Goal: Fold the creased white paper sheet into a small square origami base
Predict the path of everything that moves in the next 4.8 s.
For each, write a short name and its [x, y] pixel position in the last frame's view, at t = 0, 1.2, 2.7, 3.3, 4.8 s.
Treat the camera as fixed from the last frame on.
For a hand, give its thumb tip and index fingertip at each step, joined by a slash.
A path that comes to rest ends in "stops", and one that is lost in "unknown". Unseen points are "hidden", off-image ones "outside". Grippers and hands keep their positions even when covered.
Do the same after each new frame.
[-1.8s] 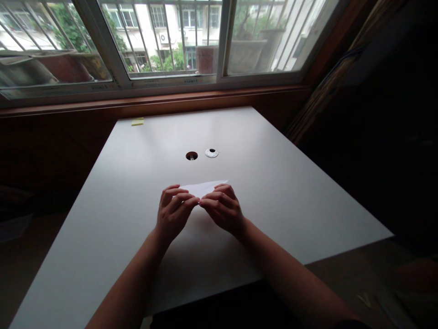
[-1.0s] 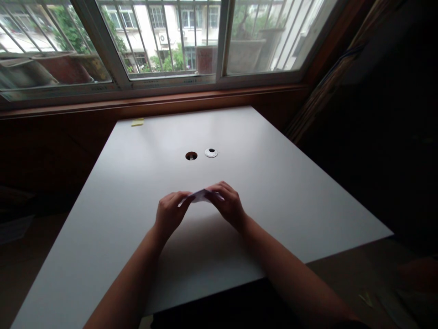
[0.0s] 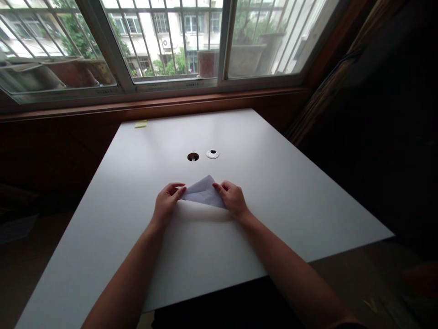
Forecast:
creased white paper sheet: [203, 193] [202, 200] [200, 184] [206, 197] [202, 205]
left hand: [185, 188]/[185, 185] [194, 197]/[195, 186] [180, 192]/[184, 178] [187, 202]/[196, 196] [195, 213]/[193, 188]
right hand: [215, 184]/[221, 195] [214, 185]/[213, 188] [226, 184]/[221, 179] [244, 172]/[239, 166] [210, 215]/[206, 190]

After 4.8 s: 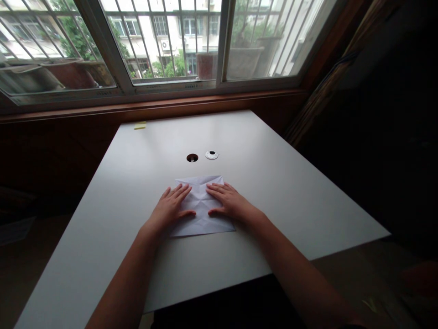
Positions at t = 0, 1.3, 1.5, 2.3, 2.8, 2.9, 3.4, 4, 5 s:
left hand: [194, 213]/[192, 189] [191, 216]/[191, 195] [191, 217]/[191, 196] [181, 200]/[173, 182] [172, 195]/[170, 180] [169, 193]/[170, 179] [162, 193]/[161, 178] [167, 201]/[172, 190] [186, 202]/[169, 179]
right hand: [209, 215]/[205, 190] [218, 216]/[212, 193] [218, 216]/[212, 194] [220, 209]/[217, 188] [219, 211]/[215, 192] [219, 211]/[215, 191] [219, 209]/[216, 189] [219, 210]/[217, 190] [207, 211]/[200, 188]

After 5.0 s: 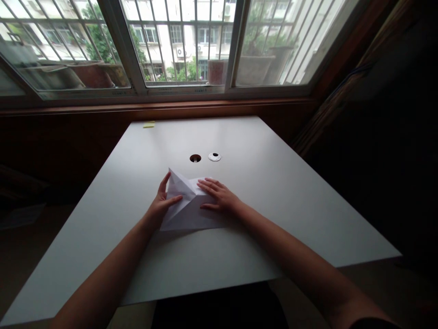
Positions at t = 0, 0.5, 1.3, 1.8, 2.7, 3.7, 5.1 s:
creased white paper sheet: [192, 202] [198, 192] [200, 180] [200, 184] [208, 170] [202, 184] [201, 184]
left hand: [182, 196]/[169, 174] [193, 183]/[178, 163] [189, 186]/[185, 172] [190, 185]/[187, 173] [174, 177]/[174, 167] [192, 191]/[190, 177] [194, 189]/[190, 176]
right hand: [203, 208]/[198, 185] [212, 191]/[208, 182] [223, 177]/[228, 163] [217, 185]/[224, 163] [221, 180]/[220, 179] [218, 190]/[215, 174] [212, 189]/[214, 173]

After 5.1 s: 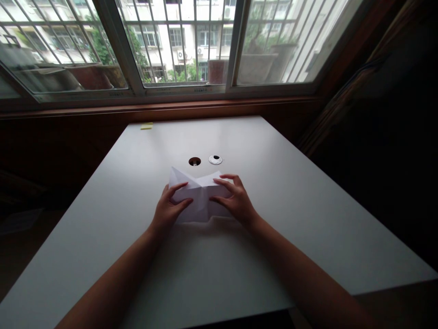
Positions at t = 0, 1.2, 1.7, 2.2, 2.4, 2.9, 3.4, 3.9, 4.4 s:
creased white paper sheet: [200, 194] [200, 196] [200, 197] [199, 200] [198, 199] [195, 199] [192, 203] [195, 206] [199, 208]
right hand: [213, 199]/[215, 181] [208, 204]/[210, 183] [211, 201]/[210, 184] [214, 198]/[212, 186] [214, 198]/[212, 187] [210, 205]/[208, 185] [205, 223]/[203, 184] [207, 231]/[207, 183] [207, 234]/[206, 184]

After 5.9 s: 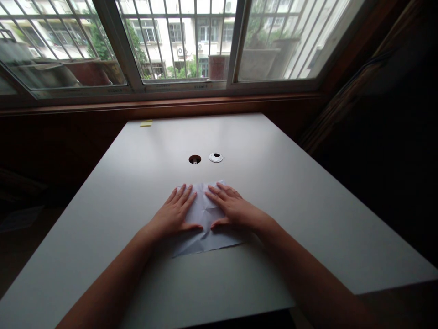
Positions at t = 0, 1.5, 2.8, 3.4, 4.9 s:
creased white paper sheet: [205, 217] [207, 217] [210, 222] [210, 220] [205, 207]
left hand: [199, 230]/[199, 193] [201, 228]/[199, 192] [198, 221]/[197, 215] [196, 214]/[199, 214] [183, 202]/[183, 202]
right hand: [213, 230]/[206, 193] [218, 226]/[213, 195] [224, 221]/[218, 210] [227, 213]/[224, 215] [224, 191]/[219, 190]

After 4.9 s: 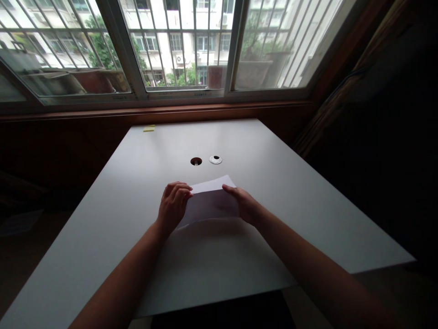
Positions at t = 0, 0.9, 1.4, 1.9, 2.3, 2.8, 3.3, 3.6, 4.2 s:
creased white paper sheet: [209, 199] [211, 191] [207, 193] [202, 187] [204, 191] [203, 194] [201, 198] [200, 191] [202, 195]
left hand: [191, 195]/[191, 195] [184, 185]/[176, 178] [186, 191]/[196, 192] [184, 185]/[189, 183] [187, 185]/[184, 177] [197, 197]/[187, 174] [195, 197]/[188, 174] [191, 194]/[173, 171] [183, 197]/[190, 189]
right hand: [225, 186]/[220, 186] [230, 185]/[218, 183] [224, 188]/[220, 188] [226, 191]/[220, 191] [226, 190]/[233, 165] [217, 204]/[217, 177] [214, 213]/[214, 180] [217, 201]/[219, 177] [222, 202]/[220, 178]

